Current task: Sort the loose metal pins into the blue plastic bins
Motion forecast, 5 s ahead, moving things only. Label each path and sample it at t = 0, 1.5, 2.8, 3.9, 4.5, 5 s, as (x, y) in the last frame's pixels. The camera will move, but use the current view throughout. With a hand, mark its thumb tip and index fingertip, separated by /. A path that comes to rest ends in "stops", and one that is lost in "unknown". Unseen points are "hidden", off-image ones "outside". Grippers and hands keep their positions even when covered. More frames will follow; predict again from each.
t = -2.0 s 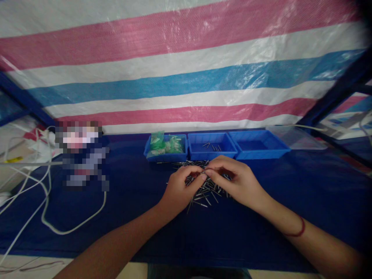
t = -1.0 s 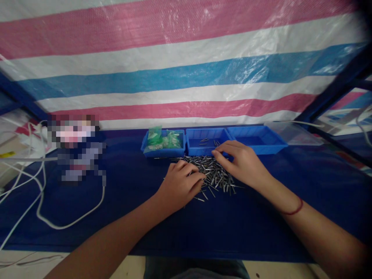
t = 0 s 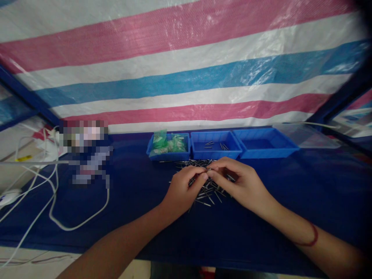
metal pin: hidden hidden (208, 169) (220, 145) hidden hidden
left hand: (206, 176)/(208, 178) (211, 192)/(212, 191) (206, 172)/(209, 175) (206, 175)/(207, 169) (207, 180)/(209, 175) (212, 193)/(209, 185)
right hand: (210, 175)/(209, 173) (218, 159)/(216, 148) (213, 172)/(214, 175) (225, 154)/(221, 152) unknown

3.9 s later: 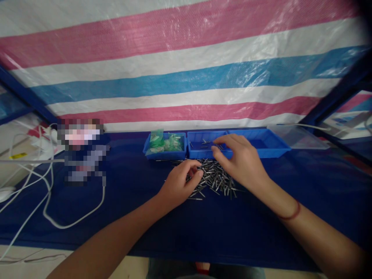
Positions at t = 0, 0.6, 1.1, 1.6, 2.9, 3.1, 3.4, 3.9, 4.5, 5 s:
metal pin: hidden hidden hidden hidden (207, 180) (212, 161) hidden hidden hidden hidden
left hand: (201, 173)/(202, 168) (201, 179)/(203, 174) (206, 191)/(203, 183) (211, 197)/(208, 191) (207, 185)/(206, 183) (207, 182)/(205, 175) (197, 176)/(200, 172) (205, 179)/(206, 176) (207, 181)/(208, 179) (207, 179)/(205, 183)

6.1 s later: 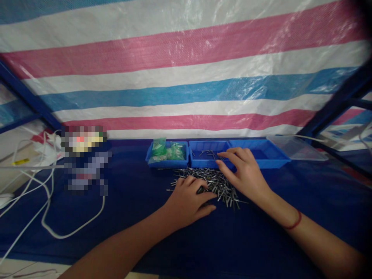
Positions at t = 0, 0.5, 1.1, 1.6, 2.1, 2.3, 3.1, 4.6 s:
left hand: (215, 208)/(216, 198) (214, 213)/(211, 206) (207, 197)/(207, 193) (205, 193)/(205, 191) (201, 189)/(206, 187) (202, 189)/(204, 189) (205, 197)/(203, 196) (204, 197)/(203, 195)
right hand: (219, 163)/(217, 157) (214, 182)/(208, 179) (212, 193)/(211, 193) (214, 194)/(211, 193) (210, 196)/(208, 196) (209, 197)/(207, 197) (209, 194)/(210, 196) (209, 194)/(207, 196)

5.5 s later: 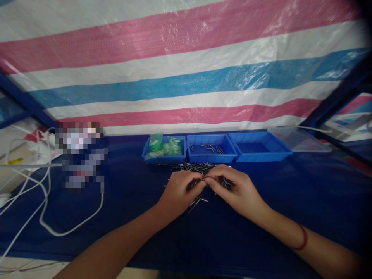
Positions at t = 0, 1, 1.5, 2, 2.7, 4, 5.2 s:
left hand: (205, 183)/(204, 181) (199, 181)/(200, 172) (197, 183)/(200, 171) (203, 190)/(205, 186) (198, 186)/(202, 182) (202, 183)/(203, 183) (202, 193)/(200, 190)
right hand: (208, 181)/(209, 183) (209, 183)/(216, 192) unknown

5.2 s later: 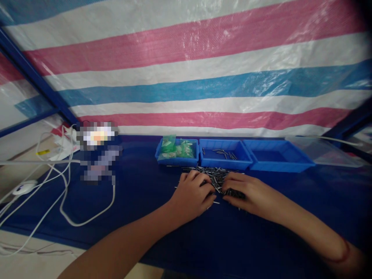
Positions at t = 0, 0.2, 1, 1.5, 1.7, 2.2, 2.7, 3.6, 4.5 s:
left hand: (216, 197)/(214, 194) (215, 195)/(214, 195) (212, 190)/(216, 183) (212, 191)/(216, 181) (214, 190)/(215, 182) (211, 183)/(213, 179) (214, 189)/(214, 180) (213, 185)/(214, 186) (218, 183)/(220, 182)
right hand: (228, 196)/(224, 197) (227, 197)/(223, 198) (221, 192)/(216, 187) (218, 188)/(216, 190) (218, 186)/(216, 187) (221, 182)/(217, 183) (224, 180)/(221, 179) (217, 190)/(215, 188) (218, 186)/(214, 189)

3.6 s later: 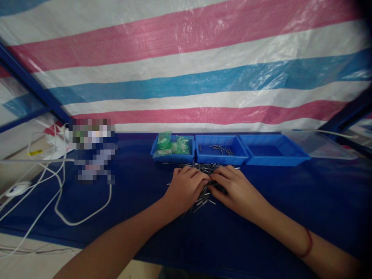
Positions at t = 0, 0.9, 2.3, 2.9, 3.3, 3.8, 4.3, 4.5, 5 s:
left hand: (207, 181)/(209, 182) (212, 180)/(213, 179) (210, 189)/(210, 187) (209, 185)/(209, 183) (208, 178)/(209, 178) (209, 188)/(209, 181) (206, 185)/(207, 184) stops

